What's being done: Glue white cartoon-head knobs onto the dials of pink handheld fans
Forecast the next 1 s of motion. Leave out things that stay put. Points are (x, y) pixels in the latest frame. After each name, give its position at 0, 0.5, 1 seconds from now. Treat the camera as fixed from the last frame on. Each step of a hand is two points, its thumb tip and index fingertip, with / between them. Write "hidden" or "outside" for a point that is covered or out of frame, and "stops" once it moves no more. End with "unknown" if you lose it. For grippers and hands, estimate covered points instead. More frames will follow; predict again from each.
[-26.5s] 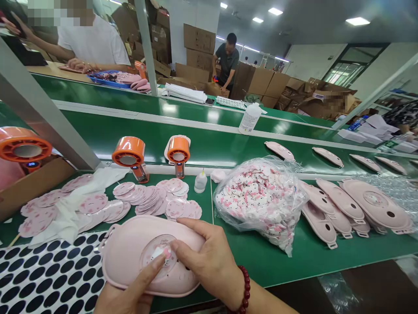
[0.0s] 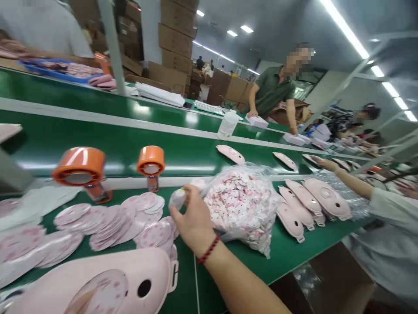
right hand: (172, 209)/(181, 189) (219, 200)/(215, 204) (134, 300)/(123, 287)

